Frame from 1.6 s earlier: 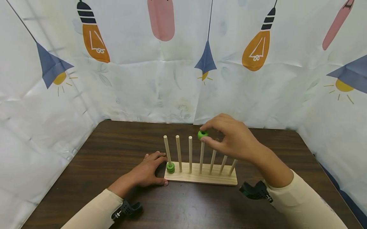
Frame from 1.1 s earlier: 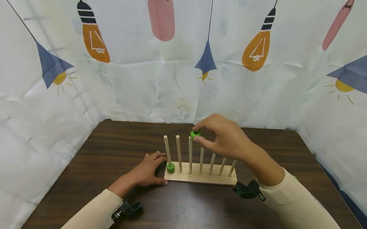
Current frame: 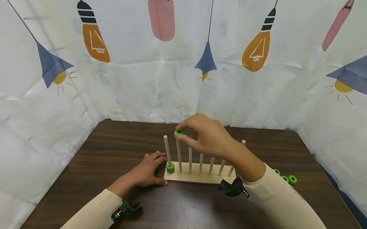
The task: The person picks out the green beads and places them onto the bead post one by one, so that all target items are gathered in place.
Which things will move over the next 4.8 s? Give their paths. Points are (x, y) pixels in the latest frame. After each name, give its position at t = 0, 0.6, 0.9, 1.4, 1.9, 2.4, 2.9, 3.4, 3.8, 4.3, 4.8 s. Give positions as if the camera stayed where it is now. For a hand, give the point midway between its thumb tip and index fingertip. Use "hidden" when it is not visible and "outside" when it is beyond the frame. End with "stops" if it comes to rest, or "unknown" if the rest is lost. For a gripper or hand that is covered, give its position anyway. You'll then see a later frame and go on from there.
green wooden bead: (178, 134) (167, 133) (165, 134) (170, 163) stops
right hand: (169, 136) (157, 136) (154, 137) (163, 135) (201, 134) (235, 136) (256, 147) (263, 162) (267, 173) (268, 176) (267, 173)

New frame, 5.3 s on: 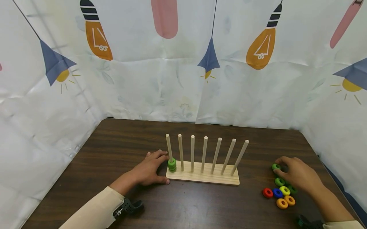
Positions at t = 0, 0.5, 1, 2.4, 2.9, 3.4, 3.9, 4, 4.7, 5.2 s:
green wooden bead: (276, 167) (272, 159) (268, 153) (259, 140) (254, 138) (248, 137) (240, 137) (239, 137) (230, 136) (224, 135)
right hand: (268, 170) (263, 162) (260, 156) (251, 143) (245, 139) (239, 140) (232, 139) (230, 139) (221, 138) (215, 139)

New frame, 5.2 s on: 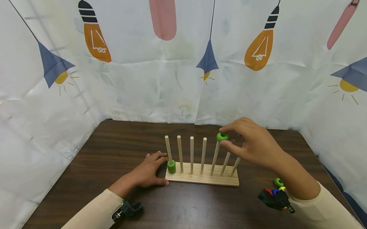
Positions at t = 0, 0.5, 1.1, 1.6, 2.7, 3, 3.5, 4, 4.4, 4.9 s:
green wooden bead: (222, 137) (215, 137) (206, 136) (198, 135) (182, 134) (178, 133) (170, 133) (166, 134) (166, 134) (171, 160)
right hand: (214, 140) (206, 141) (196, 140) (188, 138) (172, 138) (167, 136) (159, 136) (155, 138) (155, 138) (166, 135)

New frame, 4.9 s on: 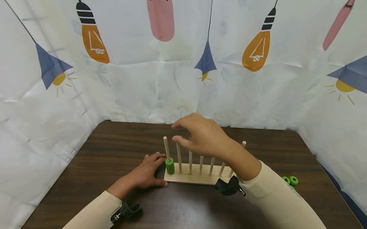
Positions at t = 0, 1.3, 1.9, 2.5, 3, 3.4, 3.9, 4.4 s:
green wooden bead: (294, 181) (294, 181) (294, 181) (294, 181) (294, 181) (294, 181) (293, 179) (290, 165)
right hand: (164, 136) (243, 135) (258, 151) (274, 166) (286, 177) (288, 183) (286, 181) (282, 168)

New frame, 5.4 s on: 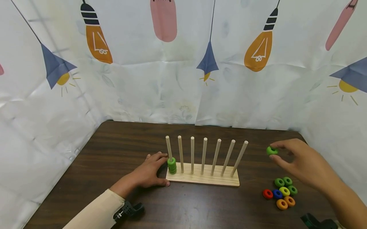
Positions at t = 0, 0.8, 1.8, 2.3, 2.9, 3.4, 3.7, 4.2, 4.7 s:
green wooden bead: (272, 151) (260, 141) (246, 139) (239, 138) (231, 139) (225, 138) (221, 138) (215, 138) (209, 137)
right hand: (265, 155) (254, 146) (236, 142) (230, 140) (223, 141) (218, 142) (214, 142) (207, 142) (200, 142)

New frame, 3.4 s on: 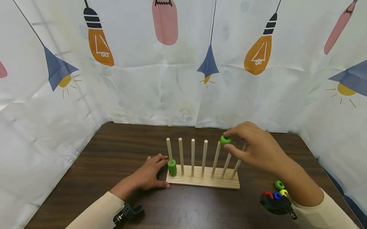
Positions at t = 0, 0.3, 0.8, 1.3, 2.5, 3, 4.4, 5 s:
green wooden bead: (226, 140) (222, 140) (215, 140) (210, 139) (193, 138) (186, 137) (169, 136) (169, 153)
right hand: (218, 144) (214, 144) (207, 144) (201, 143) (184, 142) (177, 141) (158, 140) (158, 142)

